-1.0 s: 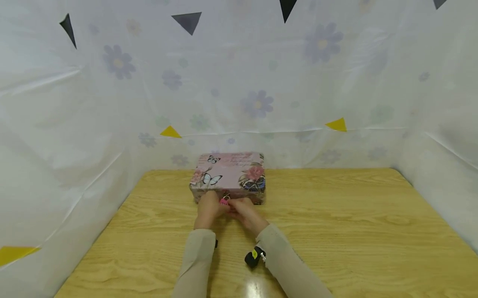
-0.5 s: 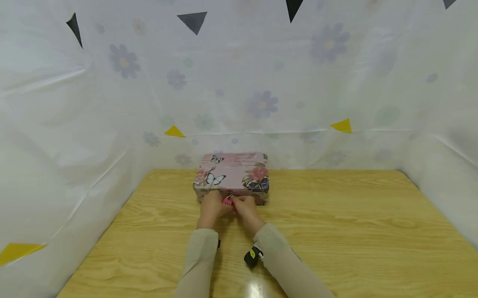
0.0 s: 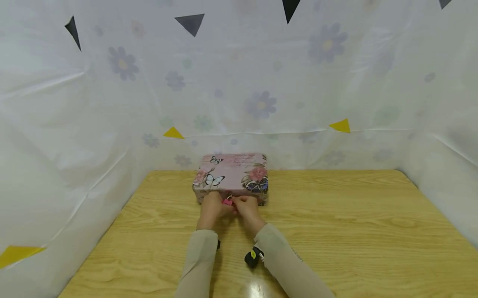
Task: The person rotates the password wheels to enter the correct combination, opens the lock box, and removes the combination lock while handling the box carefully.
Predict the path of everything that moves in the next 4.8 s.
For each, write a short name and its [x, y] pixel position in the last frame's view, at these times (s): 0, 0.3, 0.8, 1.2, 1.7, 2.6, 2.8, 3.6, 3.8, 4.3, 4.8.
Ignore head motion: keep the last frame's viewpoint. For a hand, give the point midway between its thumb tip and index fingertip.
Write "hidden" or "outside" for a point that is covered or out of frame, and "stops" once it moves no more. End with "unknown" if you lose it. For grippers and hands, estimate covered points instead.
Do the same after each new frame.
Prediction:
small pink combination padlock: [228, 201] [227, 201] [226, 202] [225, 202] [225, 202] [227, 205] [228, 205] [233, 205] [235, 206] [242, 202] [245, 199]
left hand: [228, 208] [227, 208] [226, 208] [224, 208] [225, 207] [228, 210] [228, 210] [234, 211] [236, 212] [242, 208] [248, 204]
right hand: [234, 200] [234, 200] [234, 201] [232, 201] [233, 202] [237, 204] [238, 203] [243, 202] [245, 202] [250, 199] [253, 200]

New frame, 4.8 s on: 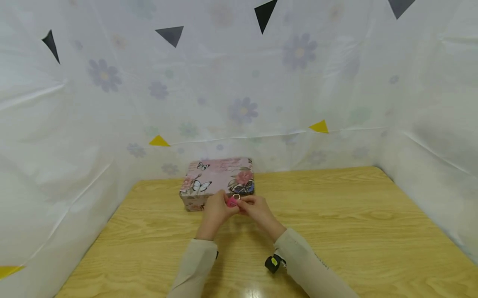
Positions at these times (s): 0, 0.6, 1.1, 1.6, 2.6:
small pink combination padlock: [232, 202] [245, 200] [258, 205] [267, 207] hidden
left hand: [235, 206] [247, 204] [258, 200] [266, 204] unknown
right hand: [239, 202] [252, 200] [263, 200] [272, 202] unknown

